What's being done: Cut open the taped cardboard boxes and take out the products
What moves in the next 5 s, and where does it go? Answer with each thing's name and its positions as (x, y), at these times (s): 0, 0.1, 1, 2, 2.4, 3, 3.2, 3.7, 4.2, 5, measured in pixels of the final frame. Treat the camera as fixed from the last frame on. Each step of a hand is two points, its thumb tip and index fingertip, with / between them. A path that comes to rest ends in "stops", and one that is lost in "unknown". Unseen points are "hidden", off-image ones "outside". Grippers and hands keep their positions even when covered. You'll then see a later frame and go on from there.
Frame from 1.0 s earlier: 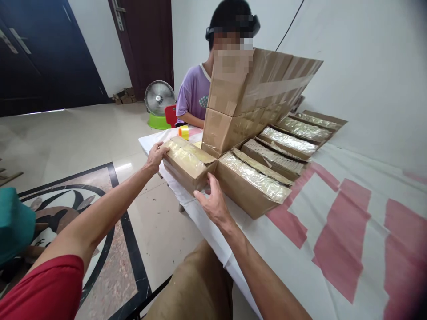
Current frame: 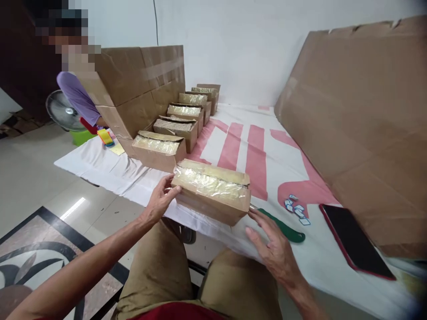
green utility knife: (280, 227) (280, 227) hidden (208, 176) (234, 181) (291, 192) (262, 210) (274, 225) stops
left hand: (180, 185)/(176, 175) (177, 183)/(174, 175) (182, 175)/(183, 159) (182, 178)/(185, 165) (180, 177)/(184, 166) (180, 173)/(178, 162) (176, 178)/(179, 171) (177, 189)/(175, 192) (164, 189)/(175, 192) (198, 205)/(200, 197)
right hand: (249, 226)/(247, 211) (259, 226)/(256, 213) unknown

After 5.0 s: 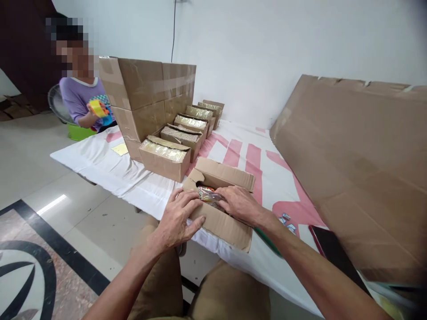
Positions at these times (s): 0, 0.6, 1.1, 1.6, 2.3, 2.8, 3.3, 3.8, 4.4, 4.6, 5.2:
taped cardboard box with notched inner flaps: (220, 203) (219, 208) (219, 201) (219, 201) (219, 201) (219, 201) (219, 201) (219, 201) (222, 196) (229, 203) (128, 194)
red and clear rice cracker bag: (210, 195) (245, 163) (180, 218) hidden (171, 139) (128, 190) (154, 169) stops
left hand: (202, 214)/(205, 206) (195, 203)/(200, 198) (150, 200)/(170, 178) (154, 225)/(170, 157) (94, 150)/(101, 91) (108, 186)/(110, 169) (148, 174)/(137, 159) (156, 183)/(145, 165) (197, 196)/(186, 168) (203, 194)/(198, 178) (85, 199)/(82, 188)
right hand: (217, 201)/(214, 199) (257, 168)/(245, 166) (224, 243)/(207, 226) (277, 219)/(278, 203) (239, 199)/(244, 126) (149, 201)/(154, 192) (167, 187)/(179, 177) (159, 210)/(172, 188) (244, 242)/(267, 217) unknown

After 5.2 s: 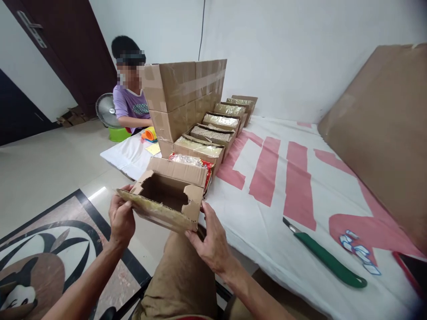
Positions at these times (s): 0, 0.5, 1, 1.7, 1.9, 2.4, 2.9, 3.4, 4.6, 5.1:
taped cardboard box with notched inner flaps: (167, 196) (174, 187) (173, 189) (175, 187) (175, 188) (173, 189) (176, 189) (179, 185) (196, 165) (196, 165)
cardboard box with shiny taped flaps: (199, 151) (199, 151) (199, 151) (199, 151) (199, 151) (202, 148) (202, 149) (203, 147) (211, 137) (210, 137)
left hand: (132, 198)/(128, 187) (147, 187)/(141, 177) unknown
right hand: (190, 228)/(203, 201) (191, 217)/(206, 194) (185, 220)/(204, 197) (190, 219)/(203, 198) (198, 219)/(205, 198) (215, 156)/(210, 153) (212, 163)/(205, 162) (213, 160)/(206, 160) (228, 142)/(222, 145) (227, 143)/(221, 145)

